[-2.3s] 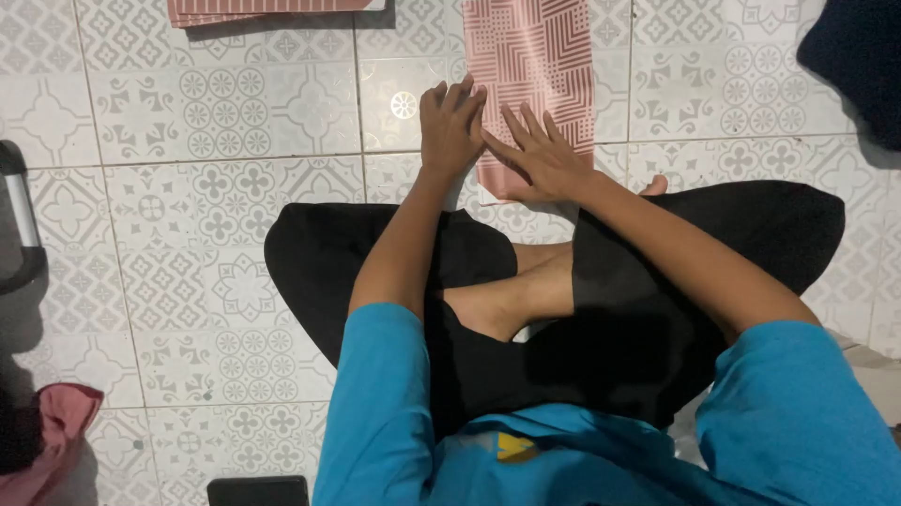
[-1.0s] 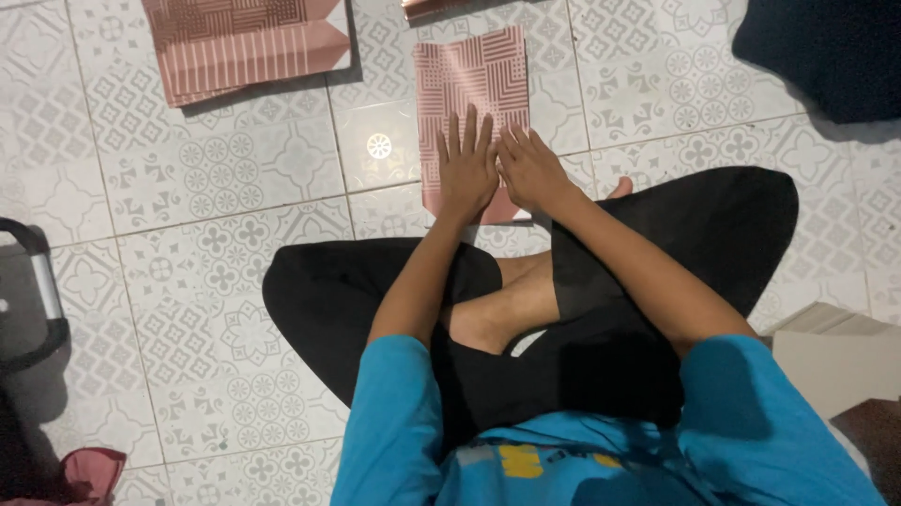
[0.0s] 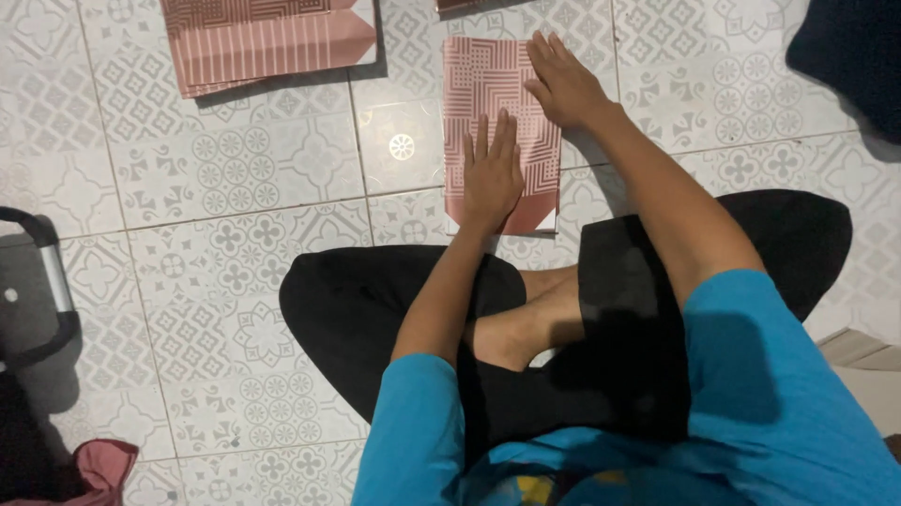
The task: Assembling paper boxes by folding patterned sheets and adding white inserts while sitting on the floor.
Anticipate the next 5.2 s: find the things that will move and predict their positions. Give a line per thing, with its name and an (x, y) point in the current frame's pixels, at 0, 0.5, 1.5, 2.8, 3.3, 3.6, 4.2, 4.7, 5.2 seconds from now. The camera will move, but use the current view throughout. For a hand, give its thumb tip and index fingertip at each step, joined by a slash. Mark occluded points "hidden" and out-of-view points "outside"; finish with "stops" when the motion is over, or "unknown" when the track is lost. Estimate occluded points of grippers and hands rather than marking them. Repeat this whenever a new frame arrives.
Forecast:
pink patterned paper bag with white interior: (501, 134) (505, 133) (509, 126) (507, 100) (500, 98) (507, 82) (560, 103) (530, 106) (490, 119)
left hand: (517, 153)/(511, 119) (518, 151)/(511, 117) (507, 132)/(497, 116) (415, 165)/(406, 49) (526, 199)/(498, 94) (581, 201)/(536, 89) (510, 183)/(510, 175) (459, 158)/(468, 165) (441, 177)/(457, 151)
right hand: (528, 83)/(528, 44) (530, 157)/(513, 113) (526, 243)/(505, 185) (595, 136)/(514, 139) (530, 199)/(554, 176) (539, 172)/(545, 80) (569, 190)/(567, 171) (558, 195)/(521, 168) (565, 162)/(525, 130)

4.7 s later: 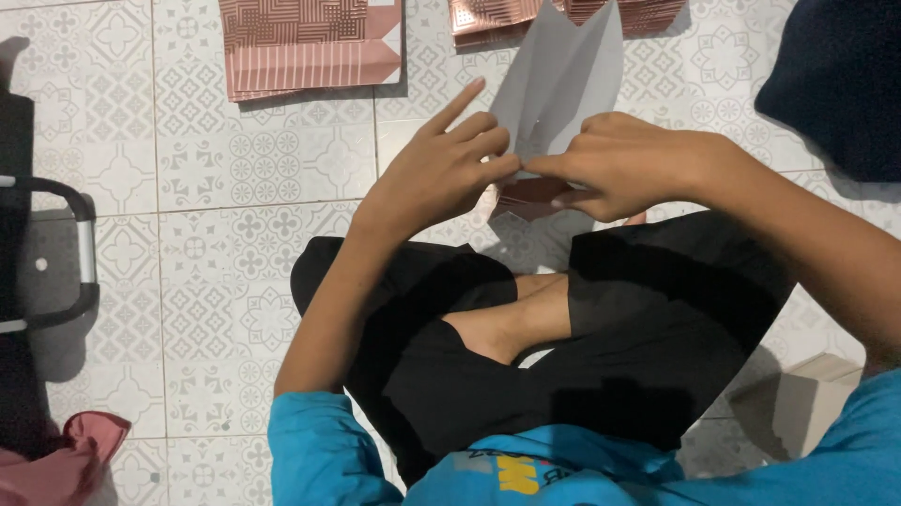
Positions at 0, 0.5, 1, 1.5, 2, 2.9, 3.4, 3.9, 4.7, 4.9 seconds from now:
pink patterned paper bag with white interior: (552, 119) (518, 128) (526, 110) (519, 99) (515, 98) (498, 88) (489, 90) (486, 106) (503, 88) (501, 87)
left hand: (490, 157)/(498, 162) (473, 175)/(489, 151) (526, 192)/(516, 149) (522, 190)/(516, 171) (514, 189)/(518, 169) (517, 188)/(513, 183) (508, 179)/(498, 177) (519, 198)/(497, 199) (477, 150)/(479, 128) (475, 155)/(483, 132)
right hand: (572, 200)/(542, 175) (579, 169)/(546, 140) (558, 148)/(564, 134) (554, 182)/(541, 157) (560, 179)/(548, 160) (530, 177)/(523, 174) (533, 173)/(528, 162) (546, 187)/(544, 173) (488, 162)/(508, 133) (492, 162)/(508, 133)

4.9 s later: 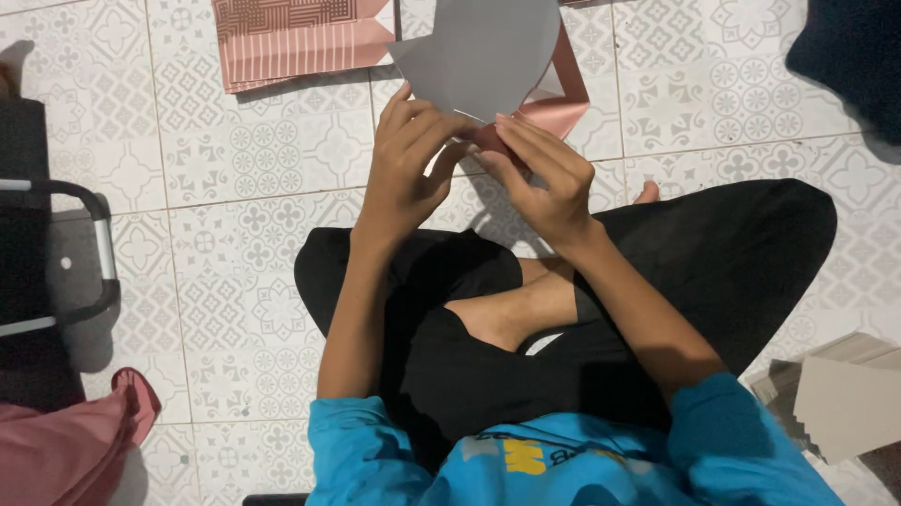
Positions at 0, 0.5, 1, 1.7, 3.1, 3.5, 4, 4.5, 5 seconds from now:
pink patterned paper bag with white interior: (490, 77) (481, 80) (473, 80) (457, 102) (456, 123) (461, 121) (462, 146) (542, 95) (558, 87)
left hand: (466, 151)/(473, 128) (480, 156)/(493, 141) (474, 168)/(491, 147) (478, 153)/(479, 166) (501, 167)/(501, 171) (480, 178)/(499, 171) (481, 227)/(492, 224) (468, 185)/(486, 148) (525, 173)/(526, 160)
right hand: (485, 157)/(500, 126) (498, 161)/(494, 146) (501, 162)/(497, 149) (514, 165)/(506, 159) (522, 178)/(518, 173) (523, 188)/(514, 183) (585, 116)/(506, 126) (590, 169)/(569, 158) (577, 153)/(571, 146)

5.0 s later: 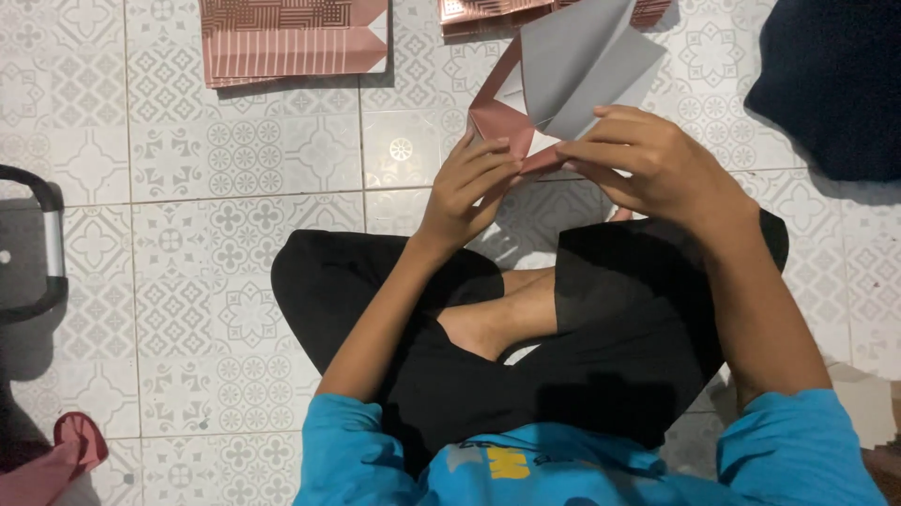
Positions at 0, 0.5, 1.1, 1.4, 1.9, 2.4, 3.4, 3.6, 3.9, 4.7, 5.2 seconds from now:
pink patterned paper bag with white interior: (560, 96) (577, 99) (575, 95) (576, 98) (580, 94) (595, 112) (533, 131) (538, 119) (522, 128) (510, 131) (515, 146)
left hand: (521, 177)/(525, 164) (518, 174)/(520, 163) (530, 177)/(529, 168) (529, 173)/(531, 172) (538, 172)/(534, 169) (527, 174)/(520, 180) (467, 97)/(455, 58) (560, 194)/(549, 147) (507, 183)/(506, 164) (512, 194)/(494, 151) (466, 219)/(464, 194)
right hand: (576, 160)/(570, 152) (560, 152)/(567, 148) (585, 151)/(580, 144) (570, 158)/(572, 154) (546, 161)/(560, 158) (539, 166)/(542, 166) (607, 166)/(582, 166) (566, 172)/(557, 170) (554, 197)/(543, 179) (579, 182)/(535, 145) (594, 205)/(580, 203)

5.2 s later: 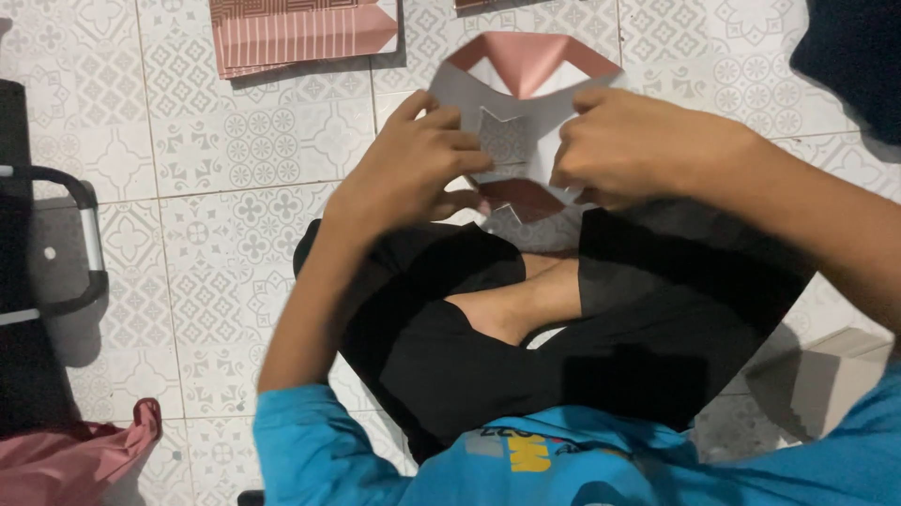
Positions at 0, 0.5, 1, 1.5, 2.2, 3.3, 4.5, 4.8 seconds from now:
pink patterned paper bag with white interior: (521, 124) (527, 133) (536, 108) (531, 98) (531, 87) (526, 94) (518, 95) (514, 88)
left hand: (473, 202)/(469, 176) (473, 206)/(458, 186) (480, 131)/(494, 119) (519, 169)/(513, 131) (504, 176)/(510, 162) (514, 179)/(508, 177) (501, 168)/(495, 116) (507, 167)/(498, 114)
right hand: (607, 182)/(592, 180) (555, 224)/(596, 180) (602, 137)/(565, 98) (573, 133)/(578, 117) (553, 160)/(539, 152) (527, 170)/(526, 171) (549, 172)/(534, 165) (522, 179)/(516, 168)

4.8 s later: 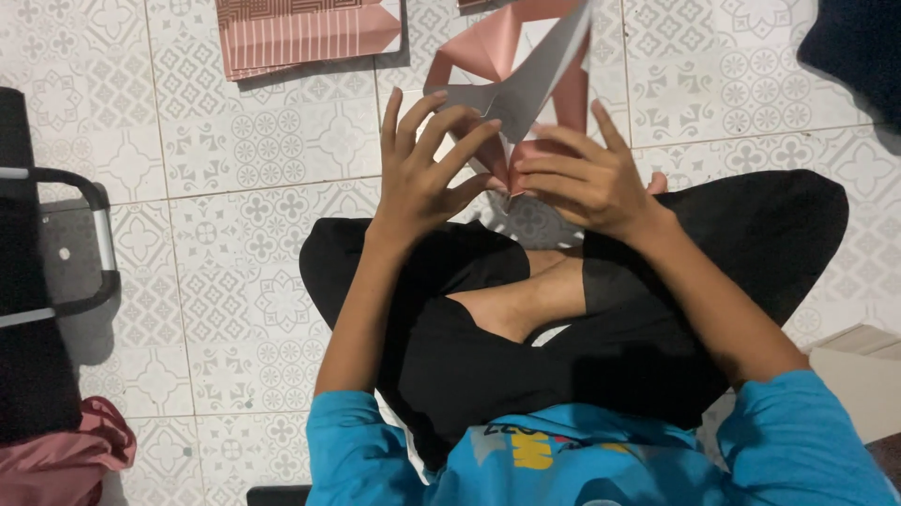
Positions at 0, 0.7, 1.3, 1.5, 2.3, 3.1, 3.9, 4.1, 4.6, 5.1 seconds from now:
pink patterned paper bag with white interior: (514, 96) (506, 101) (519, 88) (521, 82) (522, 84) (503, 108) (478, 100) (486, 112) (544, 105) (559, 84)
left hand: (509, 175)/(497, 124) (518, 189)/(506, 122) (489, 165)/(488, 141) (502, 166)/(498, 137) (500, 166)/(509, 158) (515, 167)/(500, 182) (530, 182)/(527, 183) (511, 189)/(513, 206) (430, 156)/(466, 127) (528, 186)/(526, 168)
right hand: (524, 187)/(518, 176) (532, 207)/(531, 200) (509, 172)/(511, 151) (510, 162)/(511, 148) (524, 172)/(522, 165) (521, 187)/(560, 190) (531, 181)/(533, 194) (547, 187)/(550, 179) (599, 175)/(594, 166) (581, 175)/(568, 160)

